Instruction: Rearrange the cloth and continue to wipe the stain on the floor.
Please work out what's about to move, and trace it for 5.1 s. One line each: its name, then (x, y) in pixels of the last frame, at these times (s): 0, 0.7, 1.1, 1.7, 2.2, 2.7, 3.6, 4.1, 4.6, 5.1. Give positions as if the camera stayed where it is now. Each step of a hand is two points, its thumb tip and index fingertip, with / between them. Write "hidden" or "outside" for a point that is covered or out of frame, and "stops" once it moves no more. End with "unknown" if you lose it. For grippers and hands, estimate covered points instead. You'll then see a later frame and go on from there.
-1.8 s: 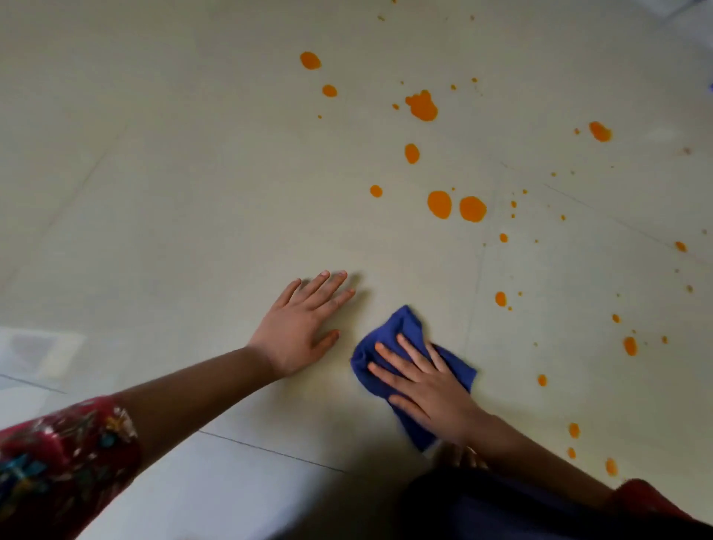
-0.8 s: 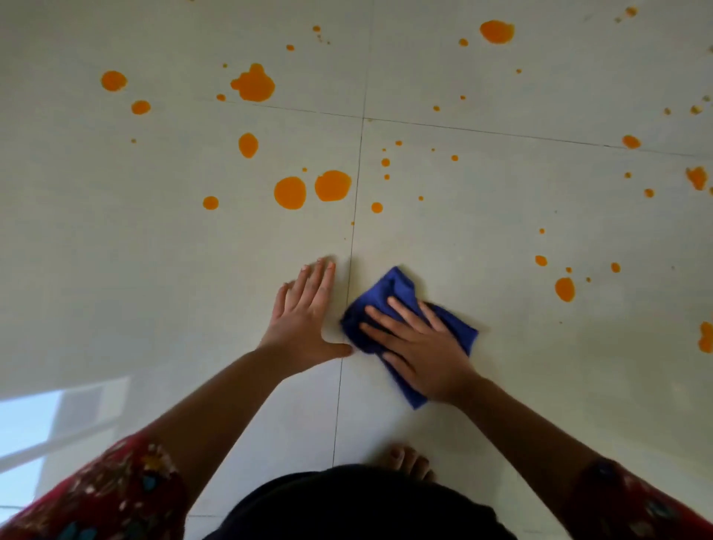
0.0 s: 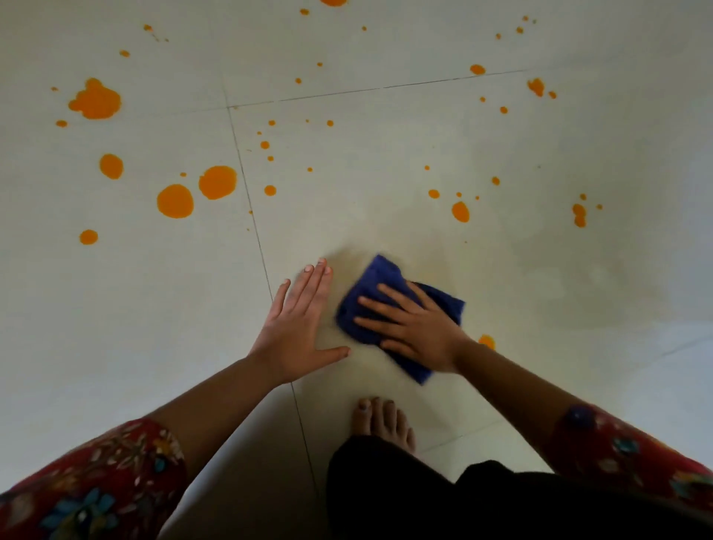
blue cloth: (399, 315) (467, 313) (532, 319) (498, 280) (480, 289) (418, 263) (382, 229) (379, 248) (360, 246) (419, 218)
left hand: (354, 346)/(326, 267) (385, 325)/(375, 279) (381, 324)/(375, 280) (380, 324)/(375, 280) (375, 316)/(372, 274) (307, 284)/(298, 247) (245, 285)/(256, 249) (284, 247)/(298, 212) (296, 226)/(310, 191) (357, 178)/(354, 155)
right hand: (381, 337)/(360, 312) (431, 316)/(435, 284) (495, 310)/(506, 281) (467, 274)/(472, 248) (444, 283)/(453, 253) (387, 267)/(382, 236) (354, 235)/(343, 209) (353, 251)/(345, 220) (331, 255)/(332, 219) (397, 208)/(401, 185)

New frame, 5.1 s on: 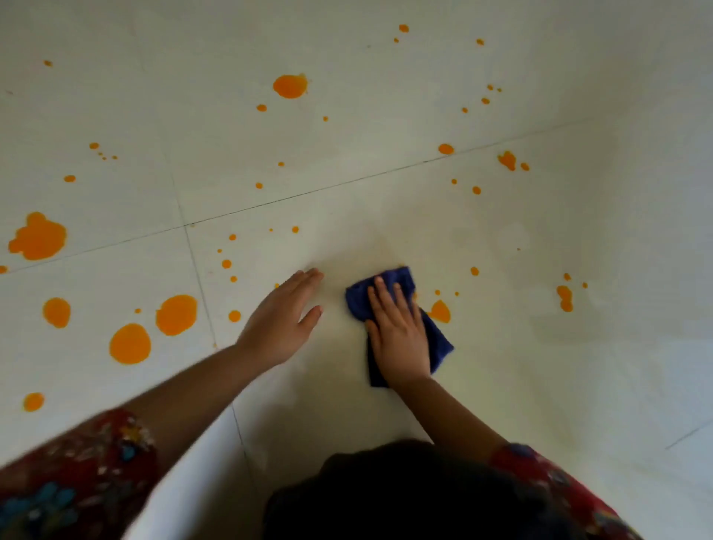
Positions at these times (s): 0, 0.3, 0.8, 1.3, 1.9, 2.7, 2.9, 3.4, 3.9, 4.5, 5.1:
blue cloth: (396, 325) (453, 340) (469, 288) (401, 312) (460, 268) (553, 330) (490, 303) (487, 327) (579, 367) (609, 314) (571, 245)
left hand: (322, 303)/(319, 270) (333, 313)/(326, 281) (332, 316)/(323, 281) (332, 316)/(323, 282) (343, 315)/(352, 277) (419, 326)/(407, 279) (419, 326)/(406, 279) (420, 326)/(407, 279) stops
right hand: (370, 317)/(373, 288) (428, 338)/(424, 306) (444, 274)/(452, 248) (374, 324)/(359, 299) (438, 260)/(442, 239) (533, 309)/(557, 294) (466, 297)/(469, 271) (464, 324)/(468, 294) (553, 350)/(566, 326) (595, 293)/(619, 283) (549, 231)/(565, 214)

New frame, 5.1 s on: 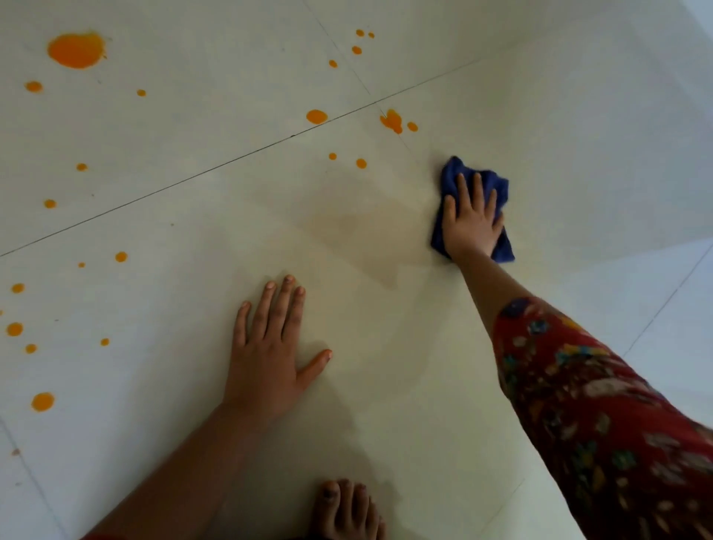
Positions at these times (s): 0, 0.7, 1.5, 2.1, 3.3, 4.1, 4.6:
blue cloth: (474, 210) (372, 257) (299, 239) (200, 302) (18, 483) outside outside
left hand: (324, 347)/(294, 289) (318, 342)/(290, 286) (188, 414)/(173, 363) outside outside outside outside
right hand: (449, 199)/(463, 176) (344, 262)/(341, 227) (266, 254)/(252, 223) (162, 339)/(141, 301) (9, 526)/outside outside outside

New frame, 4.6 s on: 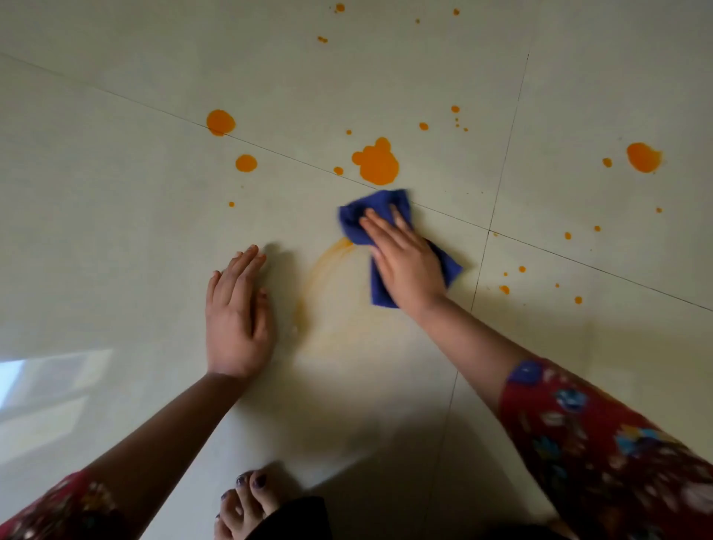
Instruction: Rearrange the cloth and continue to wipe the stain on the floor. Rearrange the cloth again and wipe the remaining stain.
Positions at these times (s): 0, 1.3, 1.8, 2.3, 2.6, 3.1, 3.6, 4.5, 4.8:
blue cloth: (394, 247) (336, 337) (340, 326) (368, 384) (407, 321) (499, 305) (529, 275) (420, 293) (410, 312)
left hand: (260, 291)/(264, 256) (165, 305)/(155, 267) (155, 304)/(152, 271) (194, 305)/(188, 274) (351, 309)/(338, 254) (383, 330)/(376, 270) (386, 332)/(379, 272) (338, 272)/(348, 261) (371, 254)/(374, 275)
right hand: (377, 246)/(368, 223) (311, 356)/(284, 326) (323, 347)/(292, 326) (354, 411)/(322, 385) (376, 328)/(372, 289) (472, 301)/(476, 269) (503, 264)/(509, 237) (442, 276)/(415, 269) (420, 279)/(385, 280)

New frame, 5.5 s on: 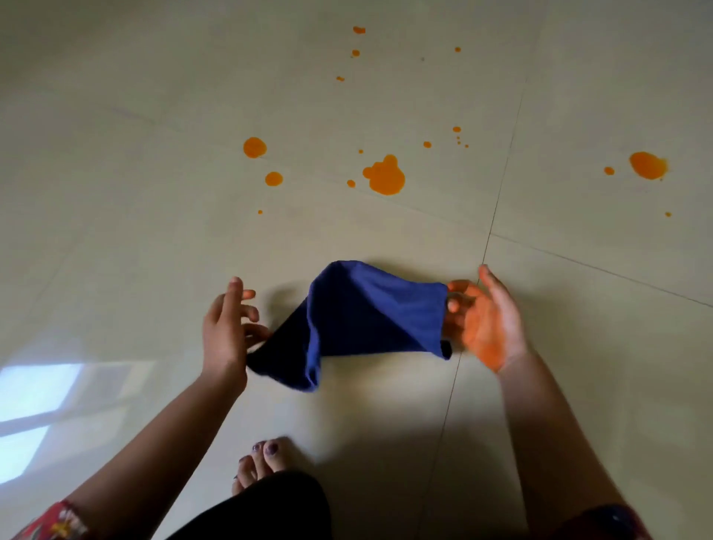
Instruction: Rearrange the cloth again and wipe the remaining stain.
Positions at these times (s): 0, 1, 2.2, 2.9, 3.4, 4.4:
blue cloth: (351, 317) (374, 335) (405, 357) (416, 311) (427, 199) (466, 205)
left hand: (230, 280)/(255, 297) (320, 310)/(326, 312) (379, 324)/(410, 334) (298, 240)/(298, 211) (269, 177)/(268, 119) (485, 118)/(498, 139)
right hand: (474, 264)/(448, 288) (445, 319)/(459, 318) (427, 345)/(431, 356) (539, 286)/(541, 287) (598, 192)/(586, 179) (524, 115)/(471, 123)

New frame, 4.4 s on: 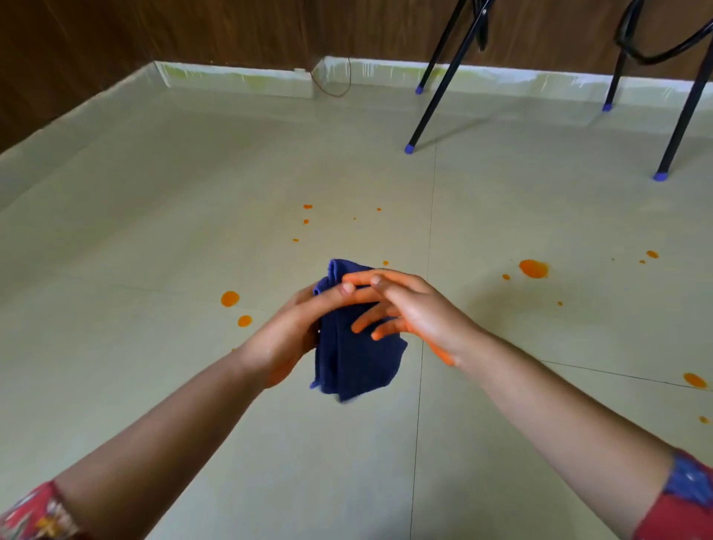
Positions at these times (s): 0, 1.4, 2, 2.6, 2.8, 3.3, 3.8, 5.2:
blue cloth: (354, 332) (268, 432) (308, 441) (255, 380) (262, 405) (265, 380) (236, 350) (292, 376)
left hand: (348, 283)/(368, 289) (166, 469)/(192, 439) (132, 438)/(140, 416) (136, 434)/(133, 412) (153, 400)/(147, 381) (175, 359)/(166, 337) (180, 358)/(170, 338) (185, 355)/(176, 338)
right hand: (371, 278)/(345, 285) (309, 408)/(294, 412) (287, 471)/(263, 427) (234, 390)/(222, 364) (252, 425)/(219, 409) (245, 398)/(223, 369) (215, 363)/(204, 336) (291, 397)/(254, 381)

